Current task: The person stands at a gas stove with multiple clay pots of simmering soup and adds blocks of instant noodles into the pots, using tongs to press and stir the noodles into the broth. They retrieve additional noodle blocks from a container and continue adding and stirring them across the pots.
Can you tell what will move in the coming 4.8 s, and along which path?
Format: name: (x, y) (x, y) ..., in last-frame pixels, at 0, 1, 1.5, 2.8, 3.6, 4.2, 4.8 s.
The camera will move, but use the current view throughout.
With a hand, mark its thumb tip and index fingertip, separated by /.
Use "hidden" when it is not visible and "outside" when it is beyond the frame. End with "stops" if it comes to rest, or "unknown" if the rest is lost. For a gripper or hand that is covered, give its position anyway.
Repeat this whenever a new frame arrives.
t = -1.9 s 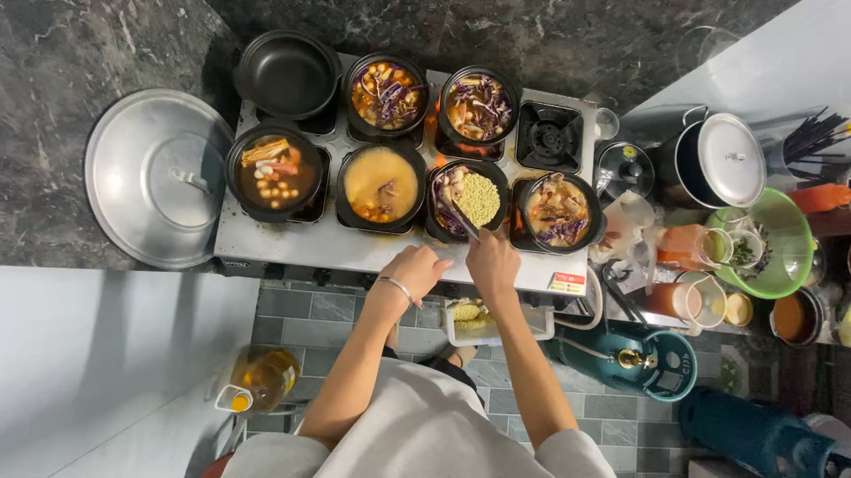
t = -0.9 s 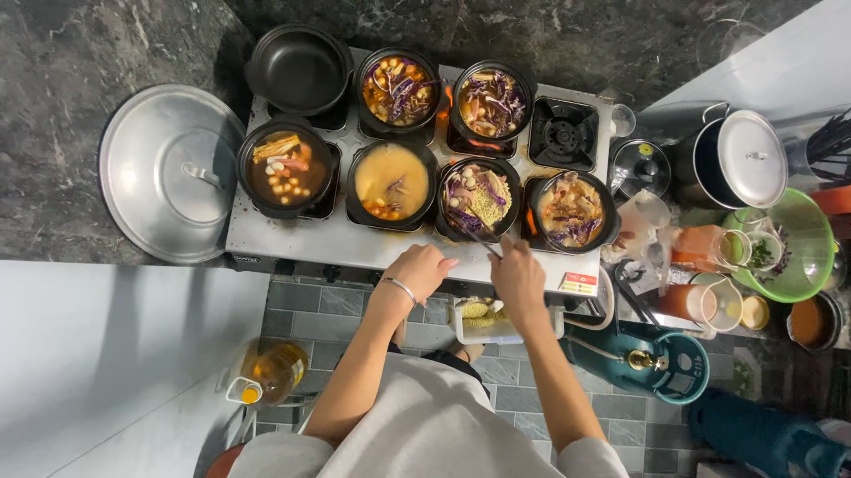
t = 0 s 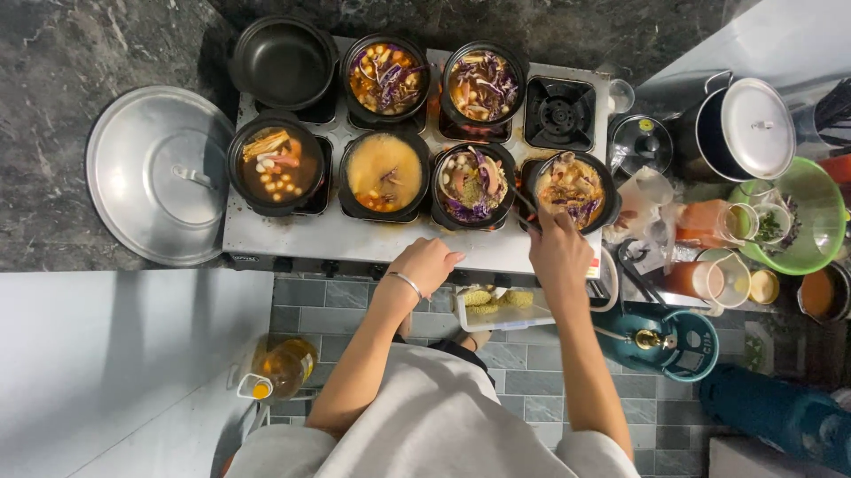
metal tongs: (519, 202) (516, 212) (530, 196) (614, 276) (502, 194) (480, 182) (501, 182)
round instant noodle block: (481, 189) (481, 189) (481, 189) (481, 189) (481, 189) (475, 161) (464, 176)
round instant noodle block: hidden hidden hidden (481, 272) (436, 263) (368, 220) (382, 217)
left hand: (460, 254)/(437, 277) (459, 257)/(437, 279) (494, 295)/(480, 311) (480, 290)/(484, 280) (409, 255)/(406, 237) (326, 200)/(338, 180) (342, 194)/(355, 178)
right hand: (531, 231)/(541, 207) (517, 233)/(529, 213) (542, 227)/(554, 200) (618, 299)/(631, 280) (543, 207)/(527, 184) (509, 193)/(493, 179) (520, 197)/(527, 180)

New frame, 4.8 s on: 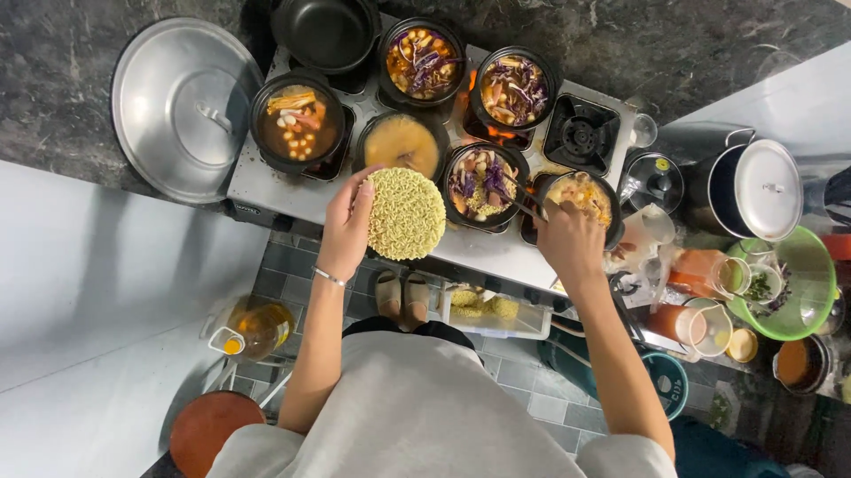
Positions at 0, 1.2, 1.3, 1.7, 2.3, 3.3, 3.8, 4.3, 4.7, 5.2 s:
metal tongs: (521, 202) (473, 214) (470, 215) (481, 208) (507, 189) (500, 219) (525, 215) (511, 224) (511, 215) (476, 212)
round instant noodle block: (403, 214) (403, 221) (403, 221) (406, 220) (414, 222) (421, 217) (432, 216) (431, 214) (417, 206) (405, 189)
left hand: (369, 184)/(383, 170) (368, 190)/(385, 176) (368, 191)/(385, 175) (372, 189)/(389, 173) (379, 190)/(395, 175) (390, 185)/(404, 172) (400, 183)/(416, 170) (400, 181)/(416, 168) (386, 180)/(396, 166) (375, 172)/(374, 164)
right hand: (537, 219)/(548, 204) (483, 217)/(511, 235) (487, 217)/(521, 236) (506, 217)/(529, 240) (519, 204)/(547, 220) (500, 234)/(517, 222) (534, 235)/(546, 237) (515, 248)/(532, 246) (515, 231)/(528, 228) (500, 248)/(491, 256)

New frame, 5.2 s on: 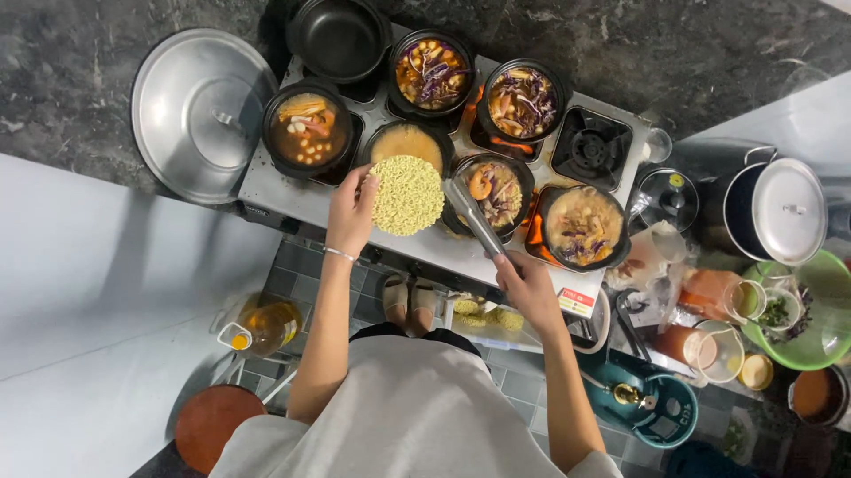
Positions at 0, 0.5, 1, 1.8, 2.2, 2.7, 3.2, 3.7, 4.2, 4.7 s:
metal tongs: (475, 220) (460, 223) (431, 193) (422, 216) (412, 213) (411, 208) (426, 195) (405, 194) (377, 166) (400, 186)
round instant noodle block: (404, 195) (412, 184) (405, 148) (409, 182) (405, 178) (401, 173) (395, 170) (385, 167) stops
left hand: (375, 178)/(376, 170) (376, 165)/(356, 139) (227, 144)/(225, 114) (183, 149)/(199, 120) (198, 156)/(221, 133) (204, 158)/(228, 139) (219, 162)/(240, 141) (214, 159)/(240, 140) stops
right hand: (497, 257)/(489, 265) (479, 250)/(483, 251) (437, 216)/(449, 214) (422, 242)/(428, 255) (413, 236)/(412, 249) (412, 228)/(428, 236) (429, 212)/(452, 224) (405, 208)/(428, 220) (380, 188)/(397, 200) (401, 204)/(412, 214)

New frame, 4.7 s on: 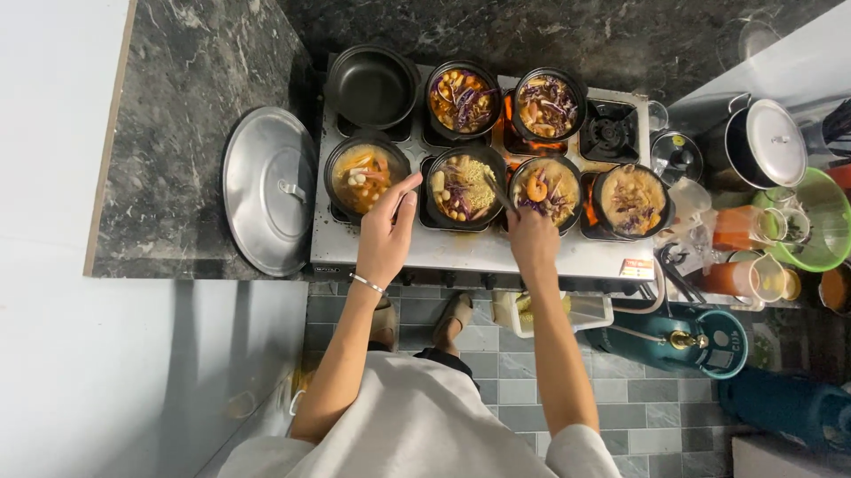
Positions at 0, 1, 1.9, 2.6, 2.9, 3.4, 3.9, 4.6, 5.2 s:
metal tongs: (503, 197) (479, 216) (506, 221) (484, 211) (498, 213) (489, 222) (555, 206) (638, 251) (644, 266)
round instant noodle block: (473, 183) (477, 182) (479, 186) (472, 182) (469, 184) (478, 186) (482, 163) stops
round instant noodle block: hidden hidden hidden hidden hidden hidden hidden (529, 292) (548, 295)
left hand: (412, 194)/(418, 176) (422, 199)/(427, 181) (437, 198)/(440, 180) (439, 200)/(445, 181) (427, 202)/(432, 183) (448, 203)/(451, 184) (514, 248)/(516, 254) (547, 278)/(530, 283) (535, 297)/(531, 299)
right hand: (510, 212)/(518, 218) (490, 237)/(493, 210) (508, 236)/(519, 237) (493, 230)/(507, 235) (502, 231)/(513, 234) (485, 227)/(495, 223) (571, 236)/(578, 217) (654, 277)/(657, 267) (624, 281)/(631, 272)

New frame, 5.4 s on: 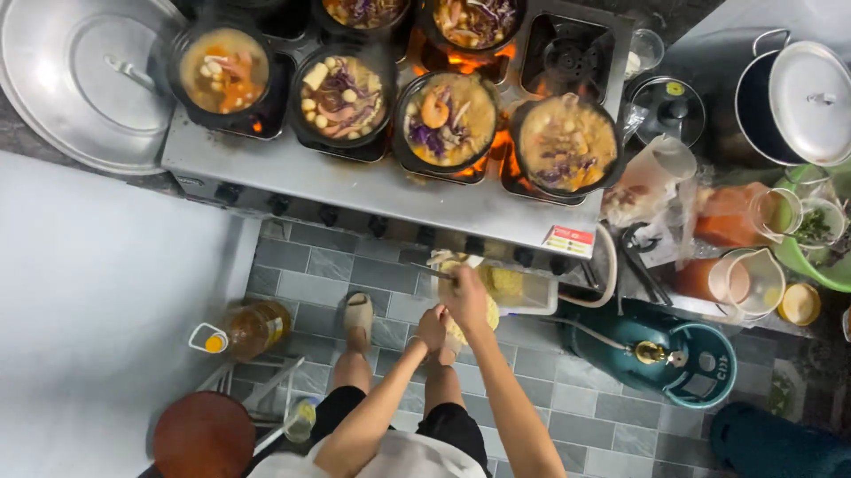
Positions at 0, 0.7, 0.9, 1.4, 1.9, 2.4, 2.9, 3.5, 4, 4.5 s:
metal tongs: (436, 272) (391, 256) (394, 249) (394, 247) (397, 237) (487, 188) (473, 160) (472, 161) (474, 164) (476, 170)
round instant noodle block: (476, 316) (428, 311) (427, 313) (427, 315) (429, 313) (417, 320) (377, 306) (401, 253) (418, 252) (416, 257)
black stove knob: (425, 235) (422, 251) (424, 250) (421, 252) (424, 243) (405, 255) (405, 255) hidden hidden hidden
left hand: (449, 311)/(448, 311) (409, 309)/(408, 309) (409, 311)/(409, 311) (409, 312)/(407, 309) (414, 309)/(412, 305) (394, 317)/(395, 313) (348, 298)/(355, 294) (367, 249)/(380, 248) (384, 246)/(392, 251) (383, 249)/(395, 248)
right hand: (445, 280)/(452, 271) (426, 260)/(425, 258) (422, 262)/(426, 261) (413, 252)/(429, 263) (416, 247)/(431, 243) (467, 231)/(489, 230) (476, 190)/(492, 193) (477, 191)/(493, 205) (477, 191)/(489, 202) (483, 200)/(494, 202)

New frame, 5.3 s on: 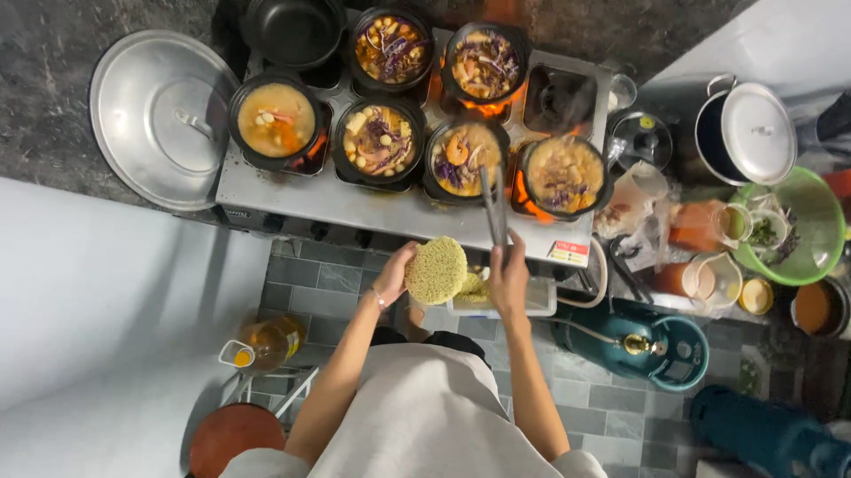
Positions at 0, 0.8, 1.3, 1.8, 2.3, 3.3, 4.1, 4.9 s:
metal tongs: (495, 210) (364, 271) (364, 276) (371, 278) (372, 278) (405, 267) (420, 258) (363, 240)
round instant noodle block: (436, 270) (394, 322) (392, 325) (397, 330) (400, 330) (427, 325) (454, 311) (395, 296)
black pot gripper: (628, 270) (628, 270) (628, 270) (628, 270) (628, 270) (628, 270) (637, 286) (484, 228)
left hand: (414, 245)/(426, 254) (387, 294)/(399, 298) (385, 297)/(397, 303) (391, 301)/(402, 307) (394, 302)/(404, 311) (426, 293)/(433, 302) (447, 279)/(455, 285) (388, 263)/(400, 270)
right hand: (494, 247)/(504, 237) (451, 247)/(466, 247) (458, 257)/(454, 249) (447, 254)/(450, 250) (444, 253)/(450, 251) (537, 260)/(545, 262) (616, 307)/(622, 300) (478, 245)/(480, 265)

